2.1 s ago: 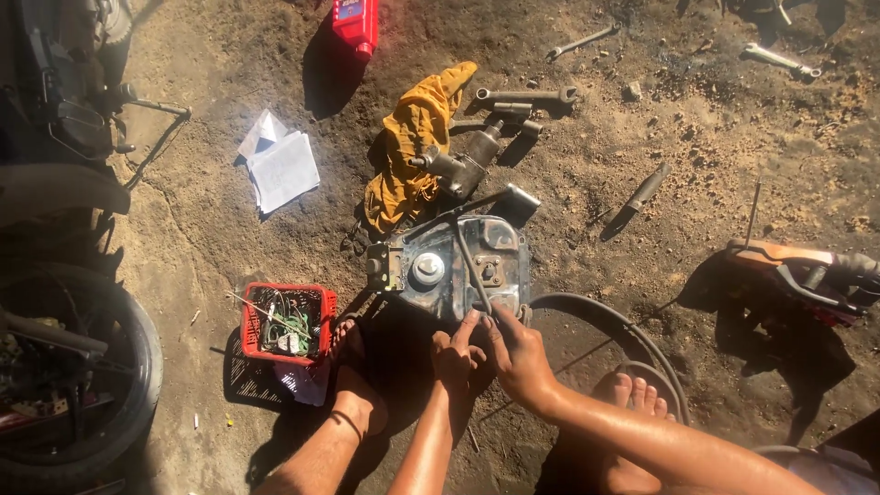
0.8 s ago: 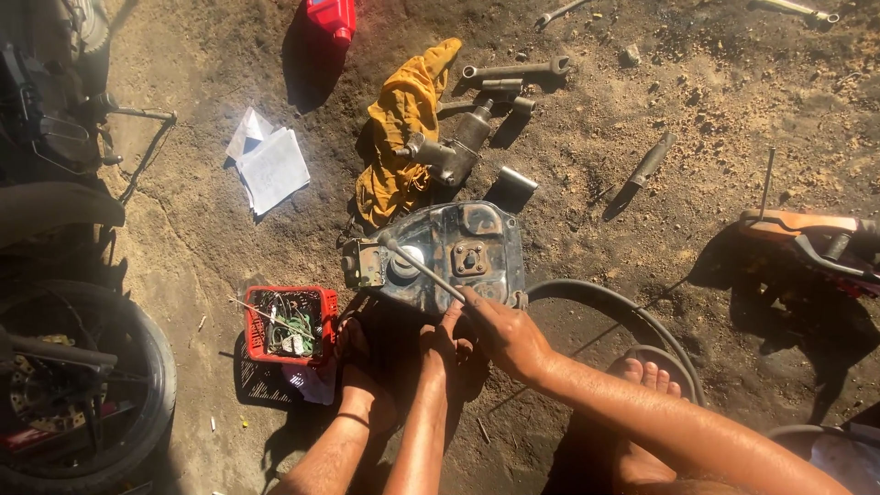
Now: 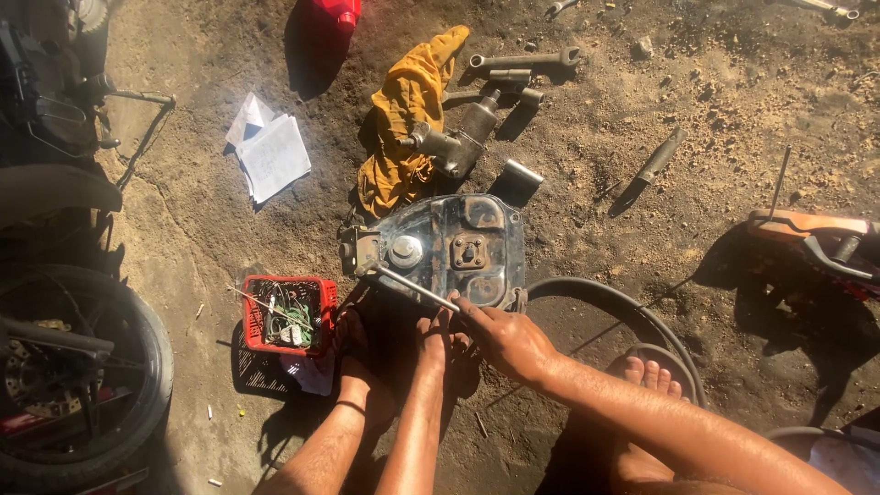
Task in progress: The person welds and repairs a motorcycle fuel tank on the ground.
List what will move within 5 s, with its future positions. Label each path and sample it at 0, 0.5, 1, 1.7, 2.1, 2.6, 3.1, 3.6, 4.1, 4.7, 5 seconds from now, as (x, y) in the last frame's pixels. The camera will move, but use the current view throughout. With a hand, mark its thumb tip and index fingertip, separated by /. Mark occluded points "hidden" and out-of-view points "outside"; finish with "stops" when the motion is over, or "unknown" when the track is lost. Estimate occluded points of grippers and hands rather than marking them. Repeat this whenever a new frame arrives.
metal motorcycle fuel tank: (443, 250) (444, 250) (444, 251) (446, 252) (440, 251) (441, 250) (441, 251) (440, 254) (441, 266) (474, 282) (475, 261)
T-handle socket wrench: (417, 287) (418, 288) (420, 287) (419, 285) (416, 283) (420, 275) (423, 270) (425, 264) (469, 235) (617, 245) (607, 259)
left hand: (451, 297)/(442, 318) (453, 296)/(449, 322) (446, 301)/(446, 321) (452, 300)/(448, 327) (443, 303)/(451, 312) (448, 296)/(451, 315) (447, 298)/(448, 315) (447, 302)/(449, 304) (437, 315)/(432, 326) (464, 327)/(429, 357) (456, 285)/(428, 315)
right hand: (473, 339)/(460, 293) (478, 338)/(462, 292) (479, 332)/(463, 289) (478, 327)/(460, 287) (482, 328)/(458, 289) (476, 320)/(457, 280) (477, 314)/(459, 275) (479, 308)/(458, 267) (506, 290)/(492, 264) (636, 310)/(628, 301) (625, 331)/(629, 311)

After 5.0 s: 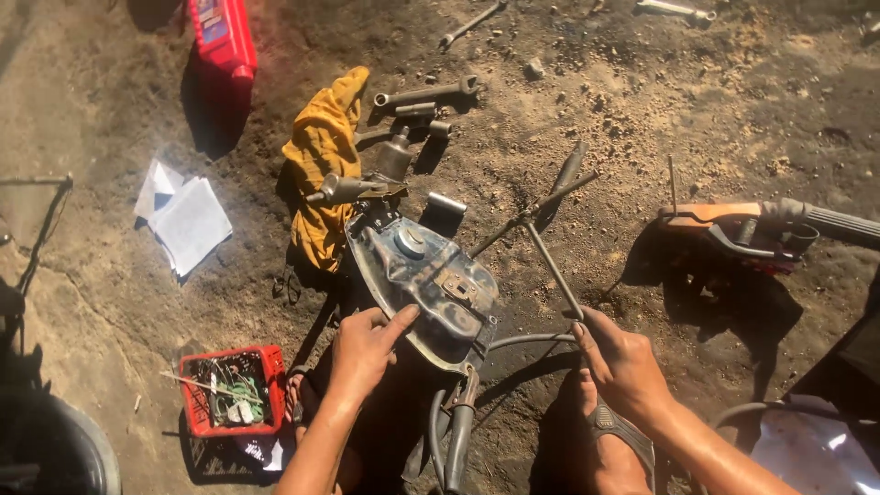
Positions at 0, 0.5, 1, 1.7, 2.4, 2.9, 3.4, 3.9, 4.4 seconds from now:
metal motorcycle fuel tank: (429, 286) (423, 278) (416, 278) (420, 283) (410, 304) (408, 303) (402, 305) (403, 294) (404, 297)
T-handle socket wrench: (551, 264) (407, 168) (404, 198) (413, 188) (410, 212) (364, 239) (335, 250) (363, 254) (368, 248)
left hand: (414, 314)/(390, 348) (399, 298)/(401, 320) (399, 299)/(399, 327) (402, 314)/(401, 346) (402, 358)/(406, 382) (401, 354)/(395, 377) (405, 352)/(407, 371) (407, 355)/(405, 369) (405, 354)/(397, 383)
right hand: (579, 331)/(579, 310) (486, 264)/(473, 217) (464, 264)/(448, 219) (476, 255)/(455, 221) (461, 263)/(454, 250) (472, 287)/(432, 243) (450, 287)/(411, 251) (444, 305)/(416, 264) (454, 306)/(421, 257)

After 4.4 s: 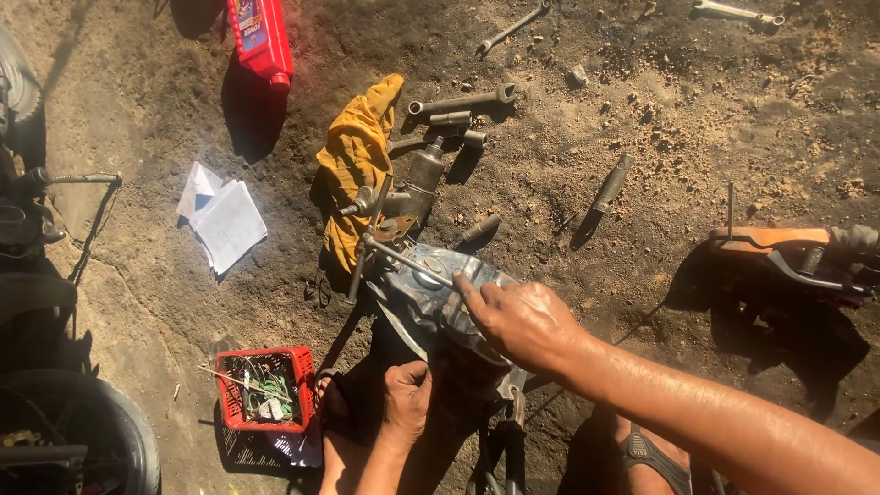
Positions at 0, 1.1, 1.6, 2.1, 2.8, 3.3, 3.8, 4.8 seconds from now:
metal motorcycle fuel tank: (440, 308) (449, 371) (448, 359) (487, 360) (487, 364) (488, 363) (489, 362) (508, 341)
T-handle socket wrench: (407, 261) (498, 361) (499, 397) (516, 368) (515, 381) (507, 385) (488, 395) (510, 396)
left hand: (442, 366)/(433, 395) (480, 445)/(471, 453) (463, 426)/(443, 446) (507, 440)/(481, 459) (513, 436)/(491, 458) (515, 437)/(498, 465) (511, 432)/(504, 447) (546, 405)/(542, 427)
right hand: (493, 321)/(460, 271) (557, 402)/(555, 385) (567, 430)/(548, 403) (561, 416)/(536, 370) (571, 433)/(540, 380) (577, 430)/(543, 383) (561, 436)/(529, 393) (568, 450)/(547, 403)

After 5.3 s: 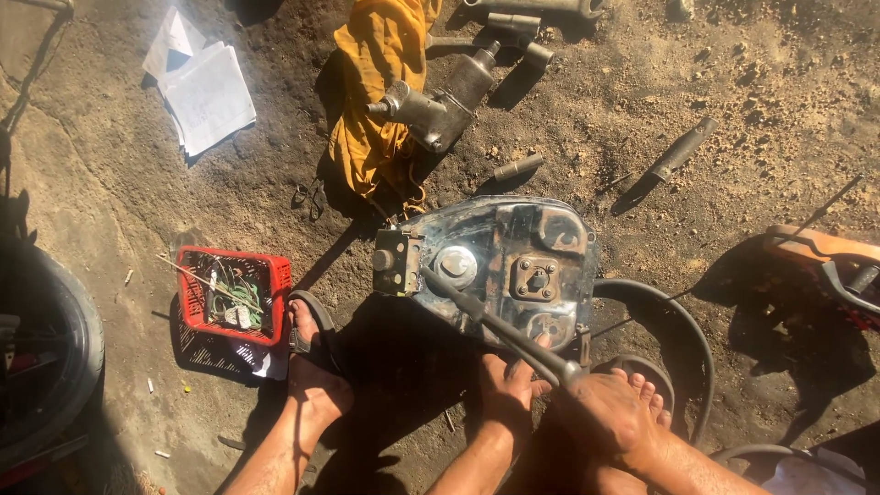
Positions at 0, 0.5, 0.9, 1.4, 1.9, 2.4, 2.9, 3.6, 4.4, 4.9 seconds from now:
metal motorcycle fuel tank: (496, 272) (493, 267) (496, 269) (497, 266) (496, 264) (496, 261) (498, 261) (502, 258) (503, 230) (506, 222)
T-handle socket wrench: (514, 346) (504, 345) (499, 343) (500, 345) (498, 343) (517, 335) (579, 331) (618, 359) (636, 109) (636, 109)
left hand: (539, 339)/(522, 355) (539, 336)/(527, 361) (543, 338)/(532, 375) (540, 332)/(531, 368) (537, 331)/(525, 365) (534, 333)/(521, 356) (534, 333)/(519, 345) (529, 330)/(538, 347) (519, 325)/(468, 322) (519, 275)/(514, 277)
right hand: (557, 401)/(541, 348) (560, 409)/(549, 366) (556, 415)/(539, 362) (553, 409)/(534, 356) (549, 401)/(533, 344) (549, 384)/(541, 328) (642, 411)/(642, 369) (693, 462)/(686, 392) unknown

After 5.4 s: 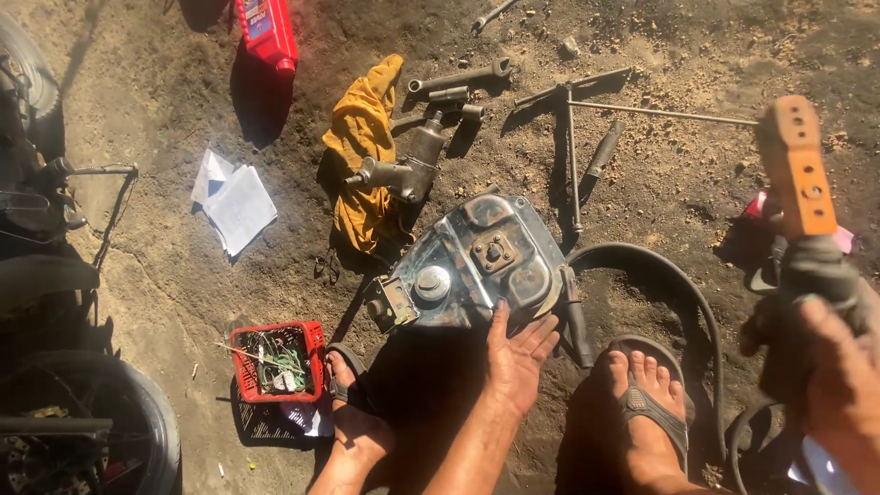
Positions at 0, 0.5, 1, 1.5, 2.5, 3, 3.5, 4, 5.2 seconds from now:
orange welding electrode holder: (804, 186) (595, 314) (528, 347) (518, 352) (513, 353) (509, 353) (506, 352) (500, 351) (491, 353)
left hand: (498, 306)/(518, 305) (515, 392)/(520, 355) (564, 425)/(531, 408) (554, 420)/(537, 423) (549, 420)/(533, 424) (548, 419)/(537, 419) (548, 419)/(533, 426) (545, 419)/(533, 410) (545, 417)/(533, 404)
right hand: (805, 317)/(833, 262) (583, 410)/(589, 355) (555, 419)/(550, 369) (551, 424)/(543, 376) (544, 424)/(538, 379) (541, 426)/(536, 379) (543, 423)/(535, 376) (538, 423)/(532, 378) (542, 424)/(528, 366)

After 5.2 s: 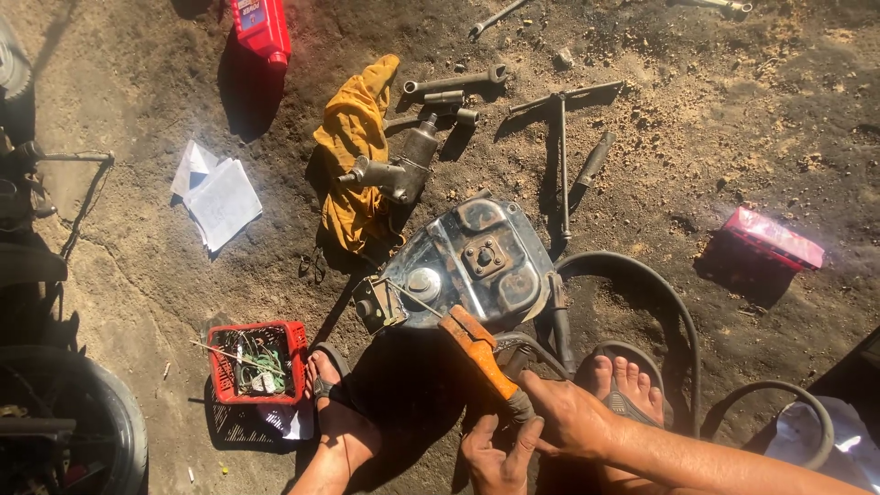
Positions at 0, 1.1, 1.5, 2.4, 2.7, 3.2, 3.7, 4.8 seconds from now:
left hand: (538, 423)/(526, 410) (536, 420)/(522, 411) (527, 426)/(529, 426) (537, 417)/(523, 409) (537, 416)/(523, 403) (537, 416)/(524, 410) (535, 416)/(519, 411) (535, 417)/(503, 386)

